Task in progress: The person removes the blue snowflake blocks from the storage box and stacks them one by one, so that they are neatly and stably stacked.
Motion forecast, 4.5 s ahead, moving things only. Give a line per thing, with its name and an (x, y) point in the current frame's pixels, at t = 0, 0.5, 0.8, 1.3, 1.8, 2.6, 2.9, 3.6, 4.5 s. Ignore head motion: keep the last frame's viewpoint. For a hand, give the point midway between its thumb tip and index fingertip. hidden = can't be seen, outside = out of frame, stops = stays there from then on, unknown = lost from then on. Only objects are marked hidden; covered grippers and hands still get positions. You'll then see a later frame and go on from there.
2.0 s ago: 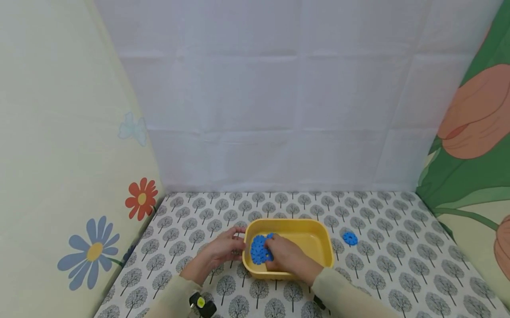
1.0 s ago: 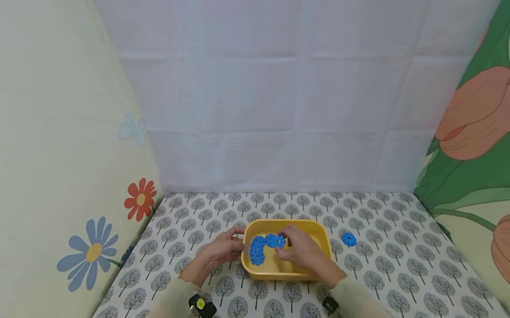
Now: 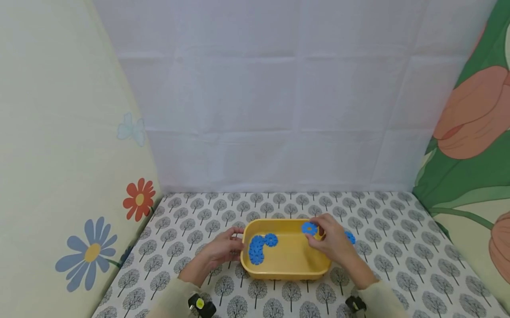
blue snowflake block: (309, 229) (327, 226) (337, 225) (346, 227) (348, 233) stops
right hand: (291, 229) (308, 226) (319, 223) (327, 225) (330, 230) (329, 233) (329, 234) (330, 220) (283, 222)

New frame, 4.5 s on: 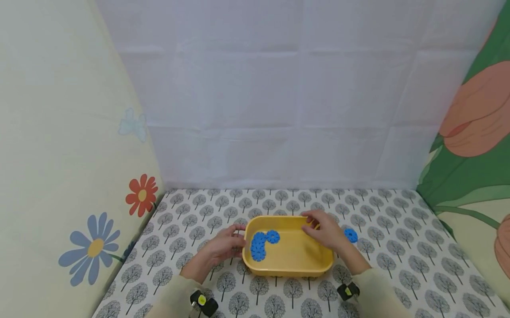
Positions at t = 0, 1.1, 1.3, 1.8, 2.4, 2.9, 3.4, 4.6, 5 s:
blue snowflake block: (258, 254) (258, 254) (258, 254) (258, 254) (258, 254) (257, 253) (258, 253) (259, 249) (265, 244)
right hand: (285, 220) (251, 235) (248, 238) (243, 249) (241, 254) (240, 254) (241, 254) (241, 252) (247, 245)

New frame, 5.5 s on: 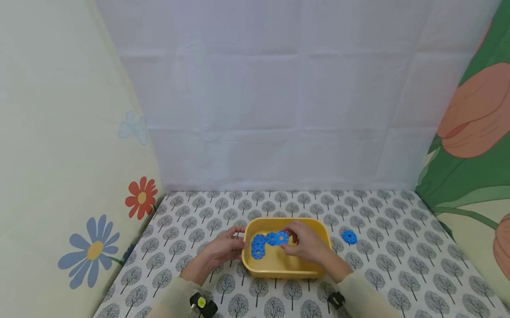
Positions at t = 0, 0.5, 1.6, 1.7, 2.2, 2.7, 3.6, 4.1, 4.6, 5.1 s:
blue snowflake block: (282, 238) (301, 233) (345, 227) (348, 228) (350, 233) stops
right hand: (265, 238) (283, 234) (327, 227) (330, 226) (333, 230) (333, 232) (334, 234) (334, 219) (304, 215) (280, 221)

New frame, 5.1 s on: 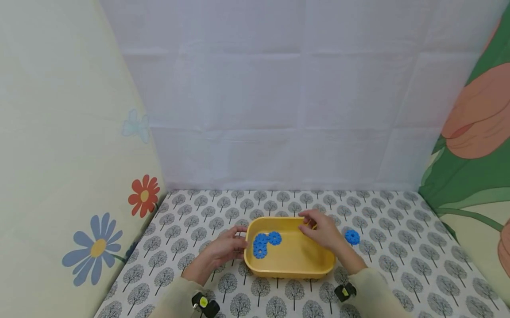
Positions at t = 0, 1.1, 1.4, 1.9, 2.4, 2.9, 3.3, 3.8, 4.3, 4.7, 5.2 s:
blue snowflake block: (260, 252) (260, 252) (260, 252) (260, 252) (260, 252) (260, 251) (259, 250) (259, 251) (260, 248) (268, 241) (283, 234)
right hand: (282, 220) (250, 236) (245, 244) (242, 251) (242, 251) (241, 250) (241, 251) (240, 250) (241, 249) (249, 241) (264, 233)

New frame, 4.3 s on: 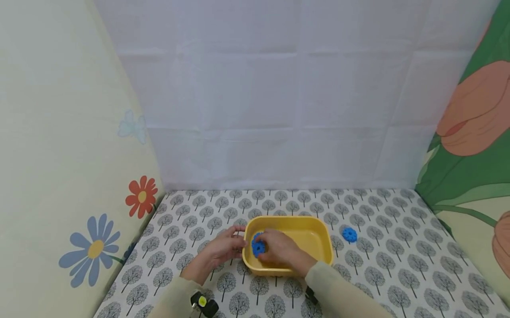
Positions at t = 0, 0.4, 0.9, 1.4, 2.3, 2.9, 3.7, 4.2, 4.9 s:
blue snowflake block: (259, 247) (267, 240) (281, 233) (298, 229) (330, 224) (349, 228) stops
right hand: (240, 249) (248, 240) (263, 233) (278, 227) (310, 224) (328, 226) (333, 229) stops

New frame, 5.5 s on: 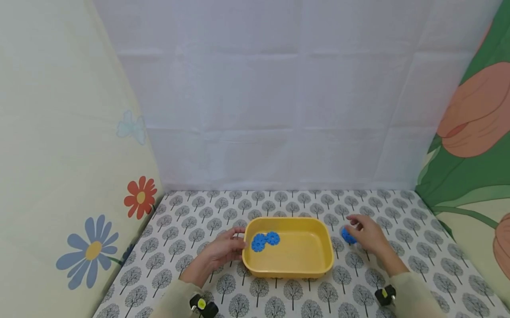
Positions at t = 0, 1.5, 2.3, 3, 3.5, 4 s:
right hand: (328, 221) (265, 224) (255, 235) stops

